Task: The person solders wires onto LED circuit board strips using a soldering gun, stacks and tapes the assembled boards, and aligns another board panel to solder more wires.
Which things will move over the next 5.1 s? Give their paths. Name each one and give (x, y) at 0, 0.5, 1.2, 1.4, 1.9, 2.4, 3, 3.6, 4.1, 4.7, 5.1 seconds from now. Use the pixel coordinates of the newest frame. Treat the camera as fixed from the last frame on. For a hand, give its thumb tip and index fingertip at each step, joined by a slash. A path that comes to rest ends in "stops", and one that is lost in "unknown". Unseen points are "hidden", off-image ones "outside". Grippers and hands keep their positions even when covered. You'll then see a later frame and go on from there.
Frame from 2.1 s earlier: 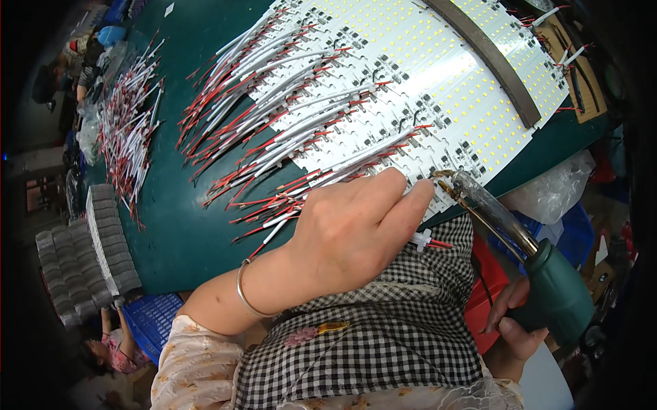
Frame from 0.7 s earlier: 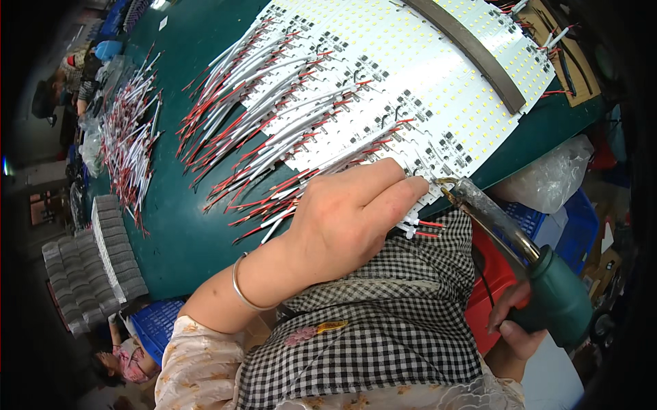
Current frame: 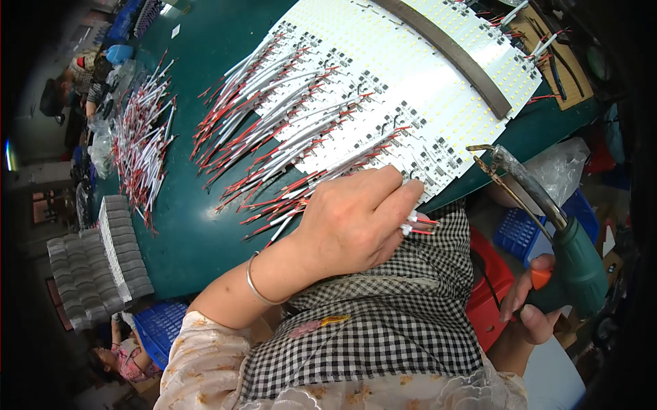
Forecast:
green soldering gun: (570, 238) (564, 238) (560, 241) (554, 244) (546, 243) (538, 240) (562, 243) (543, 259) (559, 260) (565, 240) (563, 238)
short white cable with red leads: (411, 225) (398, 188) (400, 208) (399, 213) (402, 206) (405, 209) (401, 204) (408, 218) (415, 220) (416, 194) (416, 176)
left hand: (395, 207)/(416, 184) (383, 185)/(418, 128) (370, 193)/(415, 168) (369, 196)/(417, 167) (369, 193)/(417, 166) (371, 194)/(419, 168) (374, 192)/(421, 168) (382, 198)/(427, 178) (382, 204)/(427, 177) (402, 189)/(418, 128) (386, 174)/(425, 155)
right hand: (527, 310)/(538, 254) (525, 309)/(534, 251) (520, 311)/(529, 257) (515, 310)/(523, 258) (510, 304)/(517, 260) (502, 297)/(513, 267) (522, 310)/(530, 256) (505, 311)/(517, 287) (516, 315)/(524, 271) (527, 307)/(535, 251) (525, 305)/(533, 251)

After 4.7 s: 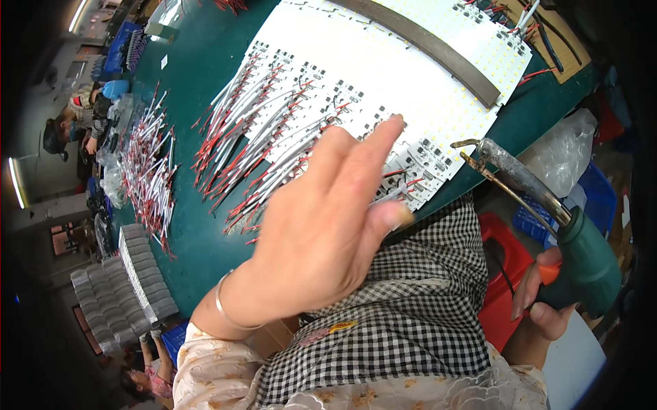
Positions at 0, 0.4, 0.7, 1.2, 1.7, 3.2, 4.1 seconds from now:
green soldering gun: (575, 230) (572, 228) (570, 227) (560, 227) (556, 227) (546, 231) (567, 247)
short white cable with red leads: (406, 200) (404, 182) (402, 169) (402, 169) (404, 169) (407, 172) (400, 184)
left hand: (384, 201)/(393, 136) (374, 183)/(409, 160) (371, 185)/(409, 163) (373, 187)/(412, 164) (377, 185)/(416, 162) (380, 184)/(418, 167) (397, 176)/(419, 166)
right hand: (535, 305)/(544, 243) (534, 303)/(542, 243) (531, 303)/(537, 244) (526, 302)/(528, 247) (522, 298)/(529, 250) (515, 294)/(524, 261) (528, 316)/(532, 262)

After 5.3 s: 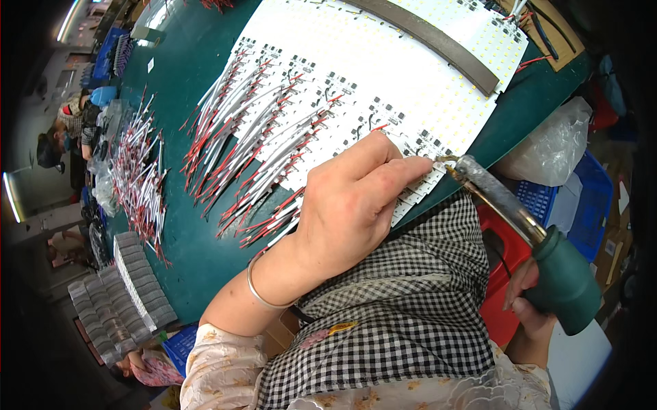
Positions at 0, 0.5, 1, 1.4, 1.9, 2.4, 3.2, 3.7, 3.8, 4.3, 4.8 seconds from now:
green soldering gun: (550, 248) (600, 214) hidden (585, 46) (592, 65) stops
stack of wired white LED panels: (384, 72) (384, 72) (384, 72) (384, 72) (356, 67) (358, 72) (376, 64) (368, 81) (369, 79) (338, 88) (280, 81)
flat dark metal bar: (433, 36) (433, 36) (433, 36) (433, 36) (433, 36) (385, 13) (582, 61) stops
left hand: (391, 177)/(426, 163) (398, 176)/(432, 162) (343, 222)/(348, 204) (279, 224)/(276, 208) (221, 63)/(217, 54) (269, 45)/(248, 52) (282, 33)/(255, 33) (270, 47)/(242, 47) (268, 39)/(238, 48) (275, 55)/(257, 81) (222, 36)/(193, 51)
right hand: (510, 301)/(526, 274) (570, 288)/(573, 224) (617, 113)/(602, 97) (579, 46)/(575, 46) (484, 50)/(498, 17) (423, 62)/(444, 51) (499, 146)/(518, 92) (437, 261)/(457, 168) (445, 259)/(448, 181) (477, 229)/(456, 169) (399, 247)/(375, 183)

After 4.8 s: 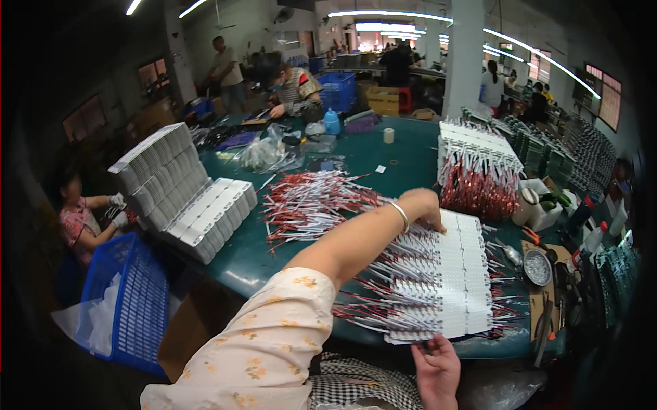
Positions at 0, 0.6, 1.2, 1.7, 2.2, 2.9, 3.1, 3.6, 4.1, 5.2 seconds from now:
stack of wired white LED panels: (447, 277) (467, 279) (455, 273) (439, 264) (442, 260) (428, 258) (427, 260) (444, 266) (438, 269) (492, 176)
left hand: (442, 234)/(423, 217) (447, 256)/(459, 198) (455, 195)/(460, 179) (465, 187)/(455, 191) (459, 145)/(458, 171) (463, 161)/(467, 185) (458, 153)/(461, 180) (436, 138)/(454, 162) (447, 236)/(467, 193) (416, 260)/(404, 241)
right hand: (427, 360)/(436, 334) (485, 290)/(517, 244) (477, 250)/(499, 219) (455, 248)/(471, 187) (463, 249)/(487, 198) (439, 256)/(445, 207) (438, 257)/(454, 209) (471, 276)/(523, 200) (482, 267)/(516, 214) (532, 154)/(540, 143)

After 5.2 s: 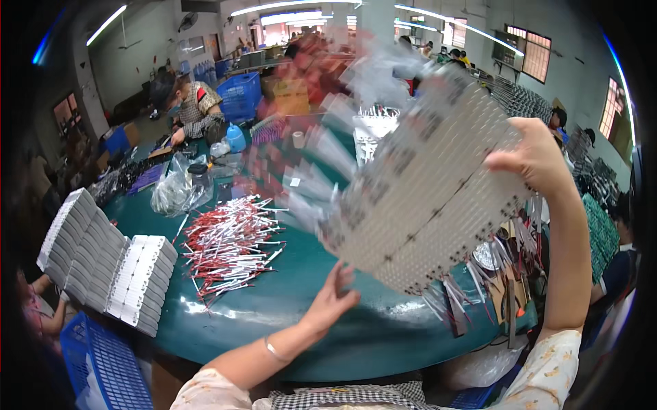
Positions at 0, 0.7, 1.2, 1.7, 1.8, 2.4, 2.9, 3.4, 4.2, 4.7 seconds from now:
stack of wired white LED panels: (431, 184) (407, 115) (399, 128) (411, 132) (404, 123) stops
knife with plastic-wrapped handle: hidden (457, 243) (457, 243) (457, 243) (457, 243) (457, 243) (457, 242) (296, 282) (176, 243) (173, 246)
left hand: (360, 291)/(342, 265) (367, 104)/(370, 109) (366, 118)/(349, 111) (384, 115)/(359, 112) (382, 116)/(359, 115) (338, 131)/(324, 125) (160, 239)/(158, 228) (148, 253)/(148, 243) (161, 241)/(158, 239) (156, 236)/(155, 235)
right hand: (485, 167)/(492, 147) (449, 112)/(444, 117) (437, 128)/(439, 129) (455, 123)/(448, 132) (461, 116)/(447, 128) (483, 157)/(485, 157) (465, 254)/(459, 242) (313, 279)/(300, 281) (180, 238)/(179, 249) (174, 241)/(179, 254)

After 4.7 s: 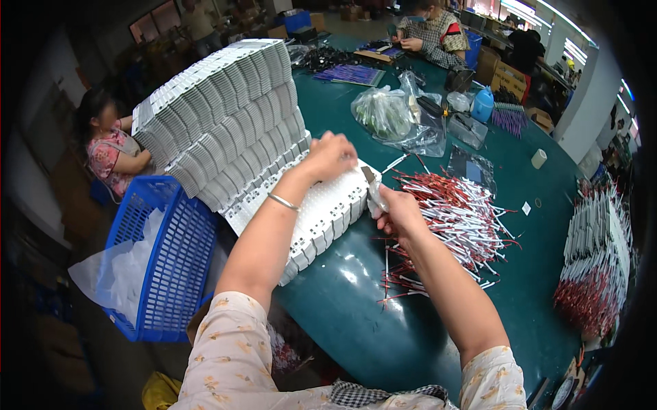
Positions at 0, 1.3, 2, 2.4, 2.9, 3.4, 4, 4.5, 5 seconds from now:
knife with plastic-wrapped handle: (375, 191) (374, 171) (308, 264) (293, 268) (285, 271) (281, 273) (523, 354) (562, 367) hidden
strip of clear tape: (355, 164) (330, 132) hidden hidden hidden hidden hidden hidden hidden
left hand: (353, 159)/(351, 157) (325, 127)/(326, 127) (273, 236)/(270, 230) (278, 238)/(272, 237) (274, 229)/(271, 234) (252, 213)/(250, 219) (249, 224)/(246, 213) (270, 249)/(266, 245) (293, 284)/(286, 269)
right hand: (382, 187)/(374, 202) (370, 181)/(362, 196) (316, 264)/(312, 279) (294, 264)/(297, 284) (284, 265)/(288, 289) (279, 271)/(284, 295) (513, 358)/(508, 354) (555, 364)/(567, 360) (421, 294)/(424, 271)

